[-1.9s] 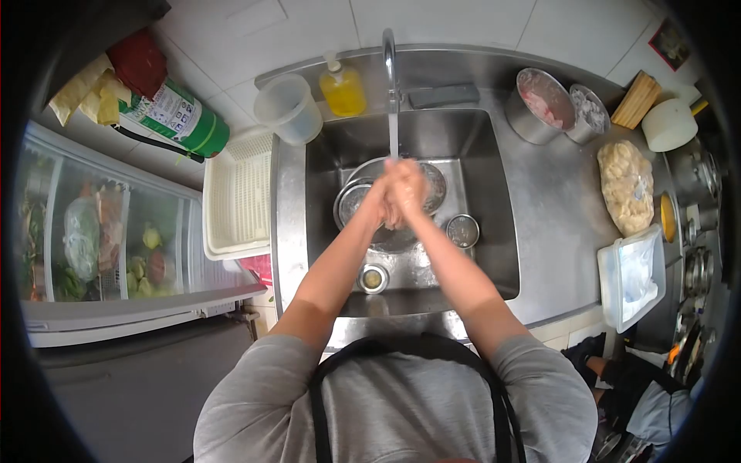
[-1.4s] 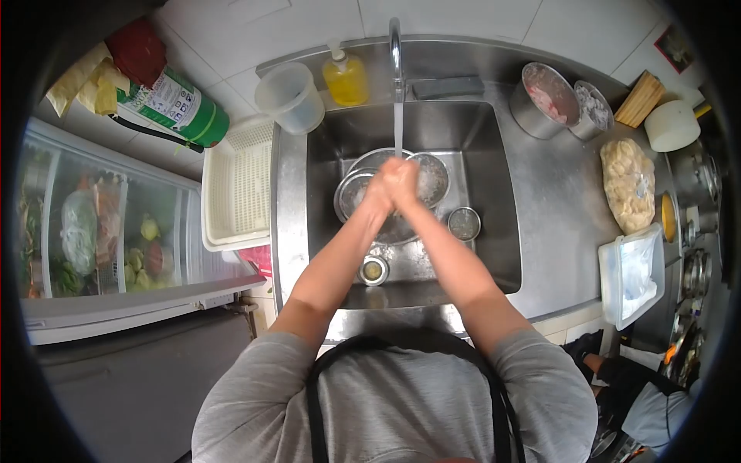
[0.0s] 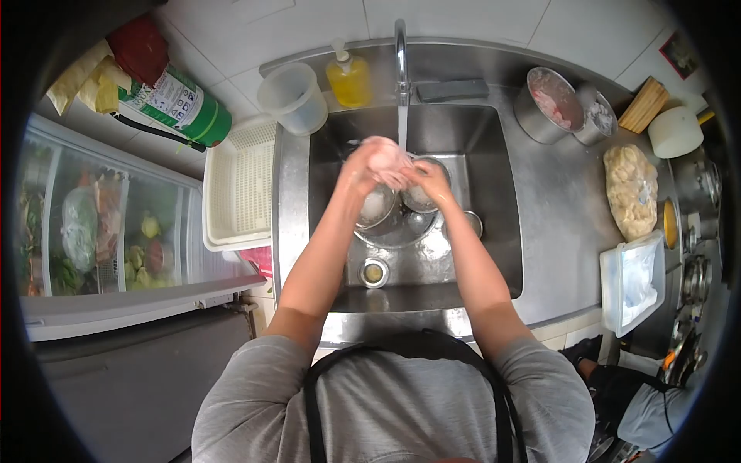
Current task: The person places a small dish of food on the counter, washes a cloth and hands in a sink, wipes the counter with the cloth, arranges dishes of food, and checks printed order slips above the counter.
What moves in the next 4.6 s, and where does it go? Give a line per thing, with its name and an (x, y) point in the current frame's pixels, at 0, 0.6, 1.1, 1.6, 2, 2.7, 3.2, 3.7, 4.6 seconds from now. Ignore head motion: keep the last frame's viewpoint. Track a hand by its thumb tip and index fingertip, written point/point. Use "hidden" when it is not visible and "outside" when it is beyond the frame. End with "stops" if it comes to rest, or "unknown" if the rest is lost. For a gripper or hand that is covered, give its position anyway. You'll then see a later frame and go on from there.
pink cloth: (388, 162) (380, 174) (376, 186) (384, 181) (401, 189) (410, 148) (410, 148) (410, 142) (371, 168)
left hand: (380, 142)/(391, 142) (382, 156)/(389, 161) (369, 163)/(379, 173) (365, 154)/(382, 158) (404, 166)/(404, 164) (400, 116)/(411, 123) (420, 115)/(413, 123) (388, 112)/(403, 123) (357, 137)/(356, 142)
right hand: (408, 158)/(405, 161) (381, 153)/(385, 162) (358, 170)/(366, 181) (382, 156)/(384, 157) (389, 148)/(387, 148) (411, 158)/(421, 127) (396, 151)/(403, 147) (393, 143)/(403, 129) (385, 147)/(386, 148)

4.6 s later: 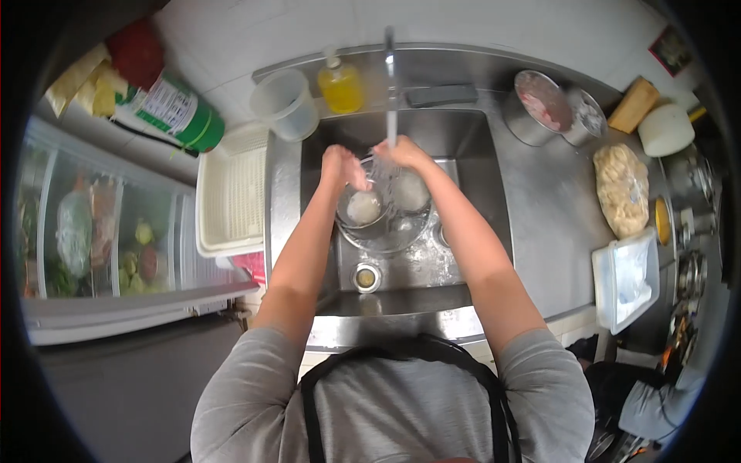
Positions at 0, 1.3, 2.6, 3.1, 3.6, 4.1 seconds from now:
pink cloth: (361, 172) (385, 167) (384, 179) (382, 155) (389, 172) (371, 172)
left hand: (347, 142)/(347, 147) (379, 131)/(381, 122) (374, 97)/(374, 92) (372, 127)/(393, 136) (393, 130)/(389, 155) (347, 150)/(364, 154)
right hand: (375, 152)/(376, 152) (395, 143)/(394, 140) (386, 167)/(390, 170) (387, 164)/(385, 140) (368, 178)/(379, 165) (369, 181)/(373, 162)

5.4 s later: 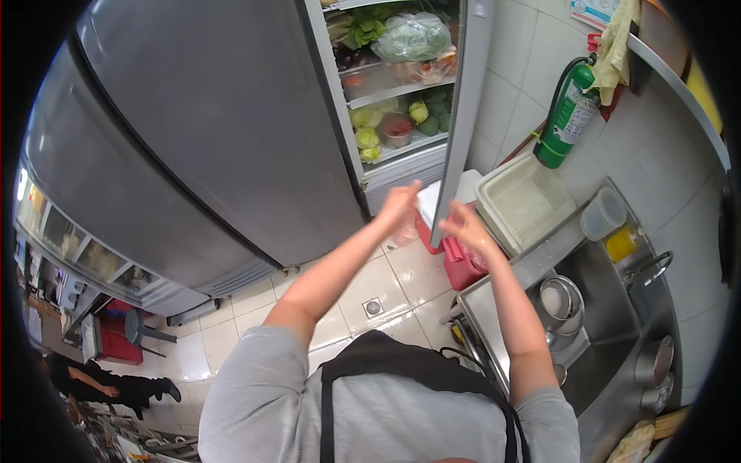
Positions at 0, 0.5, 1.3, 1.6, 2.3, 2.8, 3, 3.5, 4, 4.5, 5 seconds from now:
pink cloth: (404, 230) (296, 110) (206, 243) hidden hidden hidden hidden hidden hidden (193, 355) (149, 334)
glass refrigerator door: (465, 104) (446, 83) (407, 56) (407, 56) (407, 56) (408, 76) (405, 74) (394, 55) (358, 97) stops
gray steel freezer door: (226, 122) (210, 92) (123, 179) (100, 212) (128, 245) (137, 242) (142, 247) (145, 242) (238, 105) (238, 90) (238, 90)
left hand: (417, 179)/(418, 198) (307, 71)/(291, 62) (191, 214)/(187, 210) (112, 318)/(116, 312) (102, 312)/(104, 306) (110, 311)/(109, 305) (116, 309)/(115, 303) (146, 294)/(148, 289) (265, 141)/(260, 139) (177, 324)/(182, 326) (138, 313)/(143, 315)
right hand: (444, 221)/(452, 202) (424, 142)/(435, 127) (345, 179)/(347, 178) (353, 211)/(356, 211) (426, 277)/(436, 270) (346, 123)/(361, 107) (332, 84)/(358, 75) (331, 87)/(342, 77) (369, 248)/(375, 249) (285, 189)/(283, 187) (268, 250)/(270, 248)

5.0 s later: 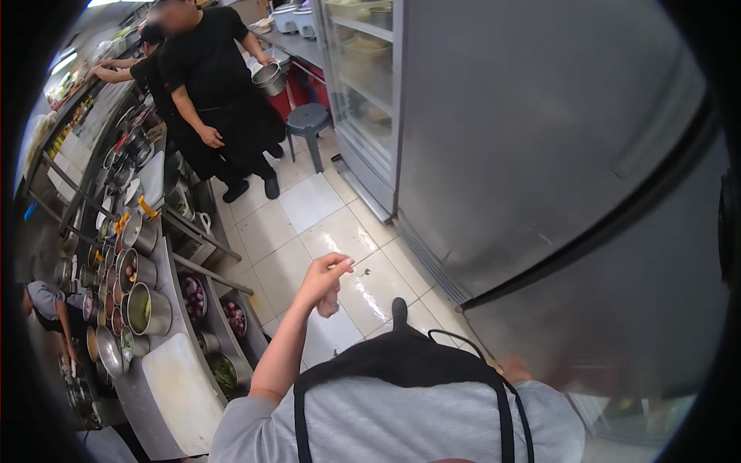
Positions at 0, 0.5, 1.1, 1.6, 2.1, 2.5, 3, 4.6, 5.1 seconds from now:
pink cloth: (328, 302) (304, 205) (282, 115) (260, 95) (246, 82) (242, 63) (256, 46) (335, 30) (337, 54)
left hand: (349, 258)/(350, 262) (310, 170)/(313, 176) (272, 98)/(274, 100) (252, 99)/(251, 102) (224, 86)/(226, 88) (237, 55)/(236, 58) (255, 50)/(255, 50) (275, 48)/(275, 49) (262, 52)/(261, 53)
right hand: (496, 354)/(497, 350) (366, 199)/(359, 186) (284, 107)/(277, 118) (263, 88)/(262, 87) (241, 83)/(241, 85) (252, 64)/(254, 63) (253, 39)/(253, 41) (338, 27)/(340, 26) (342, 51)/(346, 48)

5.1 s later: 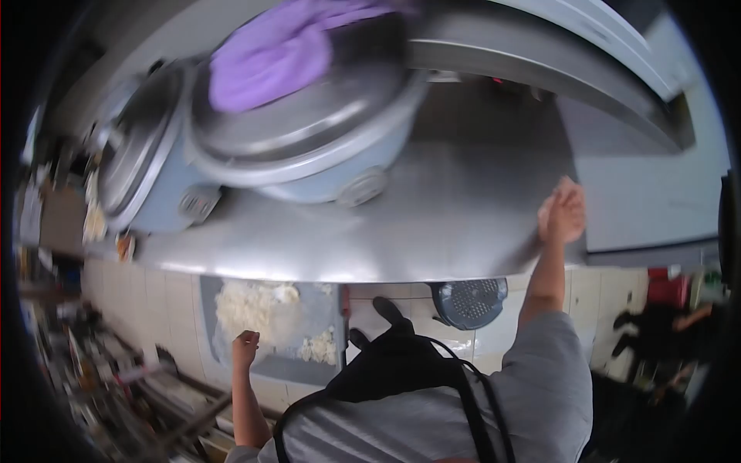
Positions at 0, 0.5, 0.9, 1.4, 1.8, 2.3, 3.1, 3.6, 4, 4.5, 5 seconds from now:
pink cloth: (562, 212) (268, 228) (227, 221) (389, 259) (286, 256) (154, 257) (146, 261) (166, 264) (121, 256) (107, 258) (89, 238)
white square dish of sliced pork: (125, 245) (125, 245) (125, 245) (125, 245) (125, 245) (125, 245) (125, 245) (122, 250) (102, 274) (86, 264) (86, 257)
left hand: (259, 331)/(258, 333) (309, 403)/(311, 406) (314, 411)/(317, 413) (280, 423)/(284, 425) (262, 444)/(262, 446) (196, 366)/(197, 366) (129, 287)/(132, 282) (122, 261)/(125, 253) (104, 286)/(107, 280) (88, 277)/(90, 270) (86, 266)/(90, 253)
right hand: (554, 194)/(572, 189) (252, 233)/(242, 209) (210, 232)/(210, 214) (388, 250)/(387, 231) (269, 247)/(278, 235) (151, 261)/(147, 250) (149, 272)/(138, 257) (172, 272)/(159, 256) (122, 263)/(115, 254) (103, 265)/(102, 259) (87, 236)/(89, 234)

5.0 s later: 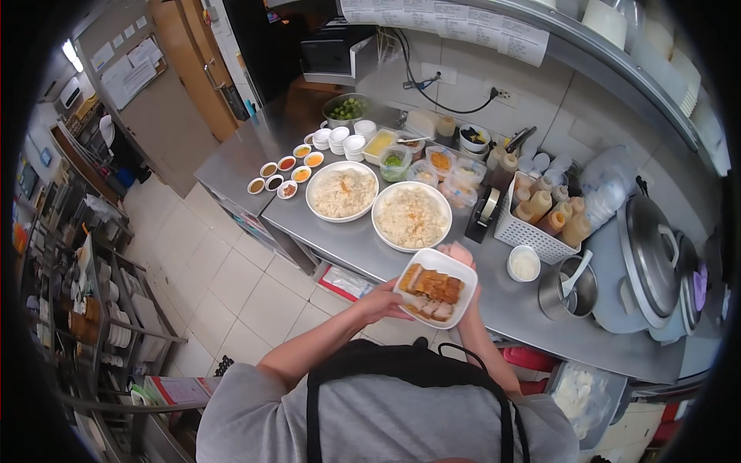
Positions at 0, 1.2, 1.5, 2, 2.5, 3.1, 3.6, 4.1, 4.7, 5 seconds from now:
pink cloth: (460, 257) (473, 283) (476, 289) (453, 320) (483, 290) (464, 308) (505, 251) (452, 305) (440, 312) (478, 288)
white square dish of sliced pork: (435, 288) (436, 279) (434, 269) (445, 254) (451, 261) (457, 250) (474, 277) (458, 257) (454, 270) (396, 253)
left hand: (404, 299)/(413, 275) (407, 281)/(418, 260) (407, 277)/(415, 253) (424, 270)/(421, 242) (430, 274)/(432, 250) (438, 268)/(433, 240) (449, 284)/(456, 264) (433, 271)/(431, 241) (422, 277)/(432, 254) (366, 267)/(372, 243)
right hand: (460, 250)/(445, 244) (445, 247)/(446, 240) (466, 262)/(471, 263) (463, 293)/(464, 297) (495, 277)/(498, 269) (463, 292)/(462, 281) (511, 265)/(497, 252) (481, 284)/(465, 273) (474, 282)/(460, 272) (467, 302)/(472, 281)

